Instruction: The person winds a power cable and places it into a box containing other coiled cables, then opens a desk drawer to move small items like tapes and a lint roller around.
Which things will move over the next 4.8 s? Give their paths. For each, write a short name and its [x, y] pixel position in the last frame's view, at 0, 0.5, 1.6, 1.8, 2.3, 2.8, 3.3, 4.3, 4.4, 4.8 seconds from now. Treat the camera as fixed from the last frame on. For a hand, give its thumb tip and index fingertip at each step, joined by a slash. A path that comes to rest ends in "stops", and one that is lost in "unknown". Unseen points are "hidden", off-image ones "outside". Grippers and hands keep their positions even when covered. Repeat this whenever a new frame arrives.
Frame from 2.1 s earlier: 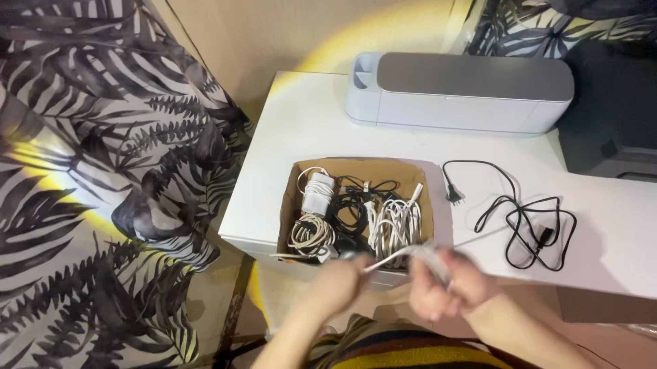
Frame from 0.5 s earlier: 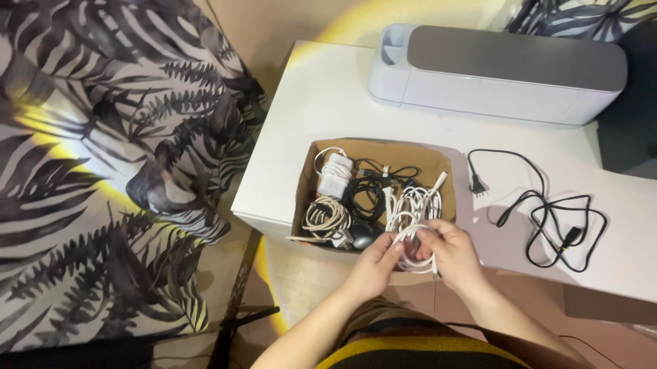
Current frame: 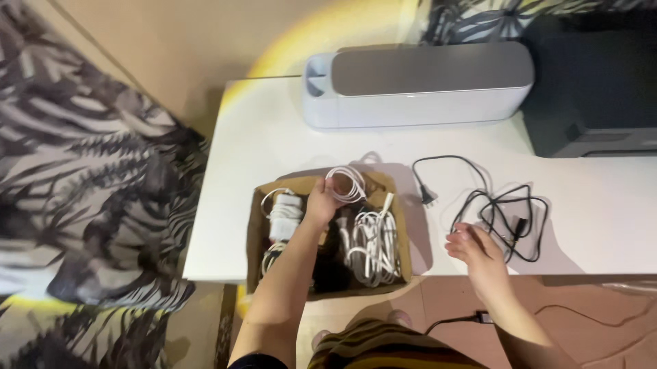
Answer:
thin white cable: [346, 184] [375, 191] [370, 197] stops
black power cable: [498, 210] [498, 210] [495, 227] [502, 249] [436, 294] outside outside outside outside [263, 365]
left hand: [328, 183]/[334, 192] [361, 202]/[352, 206] [494, 324]/[487, 285] [509, 283]/[477, 259] [418, 275]/[431, 281] outside outside [268, 343]/[280, 337] [245, 342]/[252, 337] outside/[269, 363]
right hand: [465, 236]/[460, 229] [510, 246]/[515, 246] [518, 260]/[512, 248] [518, 274]/[508, 265] [470, 314]/[455, 299] outside outside outside outside [411, 317]/[394, 317]

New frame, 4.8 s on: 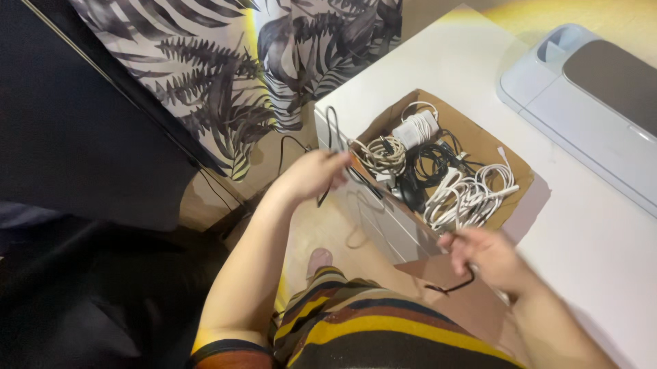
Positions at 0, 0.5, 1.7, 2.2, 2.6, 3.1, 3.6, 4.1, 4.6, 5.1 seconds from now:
black power cable: [344, 172] [437, 243] [409, 206] [437, 221] [415, 209] [408, 203] [461, 231] [435, 202] [484, 220] [630, 226]
left hand: [352, 157]/[350, 173] [447, 252]/[432, 244] [352, 148]/[364, 160] [424, 224]/[429, 239] [375, 229]/[399, 211] [368, 201]/[382, 201] [356, 206]/[352, 195] [427, 198]/[424, 187] [461, 229]/[494, 208] [434, 236]/[428, 239]
right hand: [461, 254]/[448, 242] [451, 296]/[421, 271] [452, 277]/[446, 274] [485, 192]/[466, 214] [448, 170]/[466, 149] [437, 221]/[408, 182] [482, 213]/[458, 206] [405, 211]/[425, 208] [452, 212]/[455, 210] [631, 202]/[602, 209]

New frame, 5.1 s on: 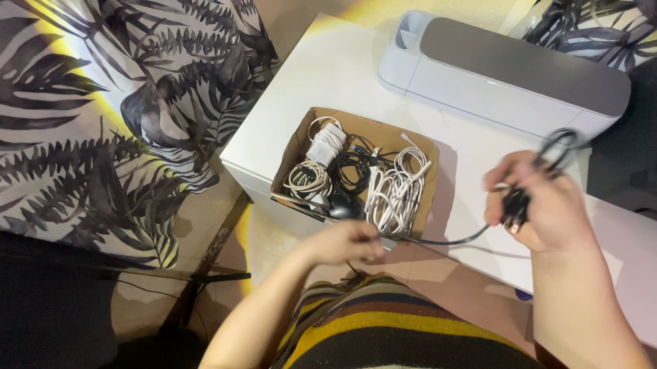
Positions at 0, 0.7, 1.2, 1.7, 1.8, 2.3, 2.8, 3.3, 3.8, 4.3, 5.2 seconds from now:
black power cable: [529, 190] [445, 207] [507, 181] [417, 218] [432, 218] [490, 181] [513, 186] [433, 220] [445, 242] [490, 212] [455, 218]
left hand: [384, 257]/[380, 260] [437, 219]/[445, 205] [430, 268]/[424, 258] [409, 200]/[410, 209] [434, 210]/[431, 216] [409, 239]/[419, 241] [357, 253]/[359, 271] [434, 219]/[443, 232] [414, 220]/[434, 214] [445, 248]/[439, 257] [452, 234]/[425, 186]
right hand: [521, 171]/[503, 183] [393, 252]/[393, 232] [501, 171]/[494, 171] [393, 248]/[385, 214] [398, 232]/[397, 212] [473, 189]/[467, 187] [495, 192]/[489, 178] [405, 247]/[405, 226] [419, 257]/[417, 222] [485, 208]/[479, 206] [418, 217]/[408, 191]

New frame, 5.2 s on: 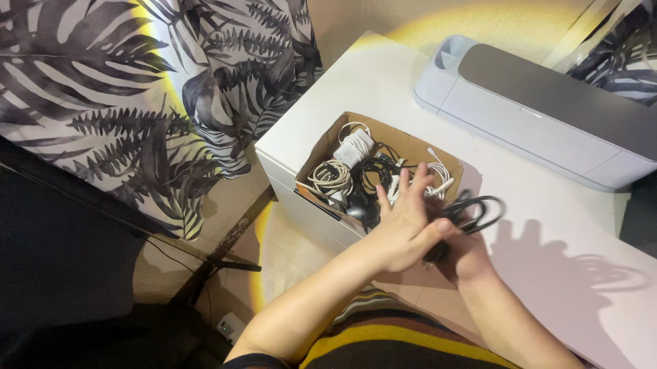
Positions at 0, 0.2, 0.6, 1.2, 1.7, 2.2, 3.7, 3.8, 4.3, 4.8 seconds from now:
black power cable: [462, 220] [506, 214] [444, 248] [472, 219] [415, 205] [414, 192] [411, 209] [410, 209] [409, 198] [409, 198]
left hand: [453, 227]/[437, 186] [398, 239]/[376, 204] [399, 233]/[404, 233] [399, 214]/[384, 185] [409, 199]/[406, 198] [415, 196]/[415, 179] [384, 203]/[369, 182] [385, 203]/[371, 183] [369, 187]/[376, 174] [280, 127]/[294, 124]
right hand: [427, 216]/[422, 194] [504, 212]/[496, 205] [425, 256]/[426, 248] [443, 221]/[456, 215] [402, 205]/[443, 189] [403, 207]/[437, 190] [402, 232]/[418, 213] [400, 234]/[418, 215] [417, 221]/[445, 202] [413, 222]/[446, 217]

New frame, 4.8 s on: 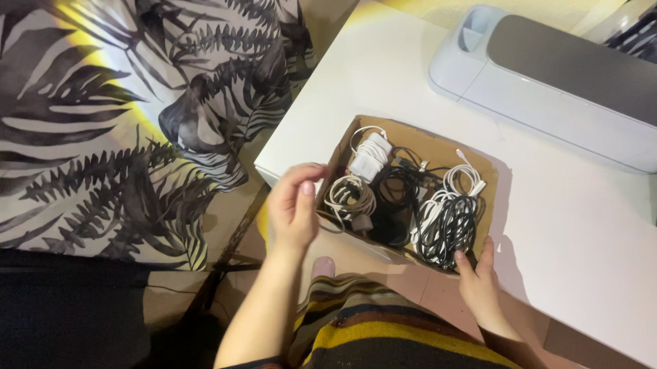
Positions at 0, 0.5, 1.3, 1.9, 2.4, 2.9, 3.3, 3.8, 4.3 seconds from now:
cardboard box of cables: [407, 195] [407, 195] [407, 195] [407, 195] [407, 195] [407, 195] [403, 194] [370, 186] [347, 168]
coiled beige cable: [350, 199] [353, 198] [353, 188] [356, 192] [355, 193] [352, 189] [377, 134] [412, 54] [412, 54]
left hand: [310, 190]/[324, 178] [343, 216]/[351, 198] [371, 210]/[365, 204] [359, 216]/[357, 210] [359, 214]/[363, 202] [377, 207]/[361, 204] [380, 210]/[355, 182] [306, 226]/[305, 218] [317, 229]/[311, 236]
right hand: [460, 256]/[492, 241] [446, 259]/[478, 239] [376, 212]/[368, 199] [374, 213]/[374, 203] [370, 227]/[373, 207] [462, 238]/[465, 228] [468, 252]/[491, 236] [456, 206]/[460, 189] [452, 225]/[464, 205]

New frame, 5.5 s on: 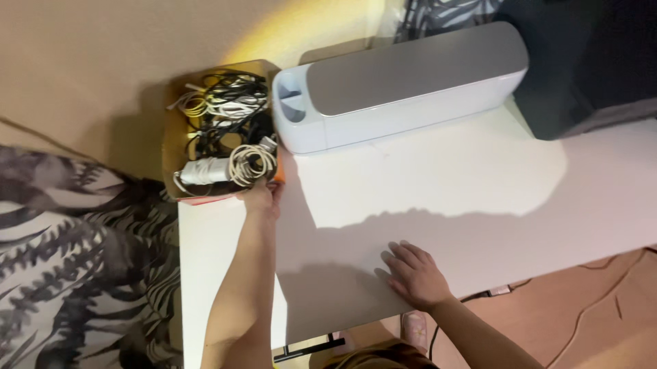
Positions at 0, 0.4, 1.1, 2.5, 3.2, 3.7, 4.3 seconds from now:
white desk drawer: [313, 343] [313, 343] [325, 353] outside outside outside outside
left hand: [266, 180]/[254, 184] [291, 228]/[290, 223] [358, 351]/[356, 338] outside outside outside outside
right hand: [390, 286]/[387, 261] [390, 283]/[390, 264] [432, 332]/[422, 292] outside outside outside outside

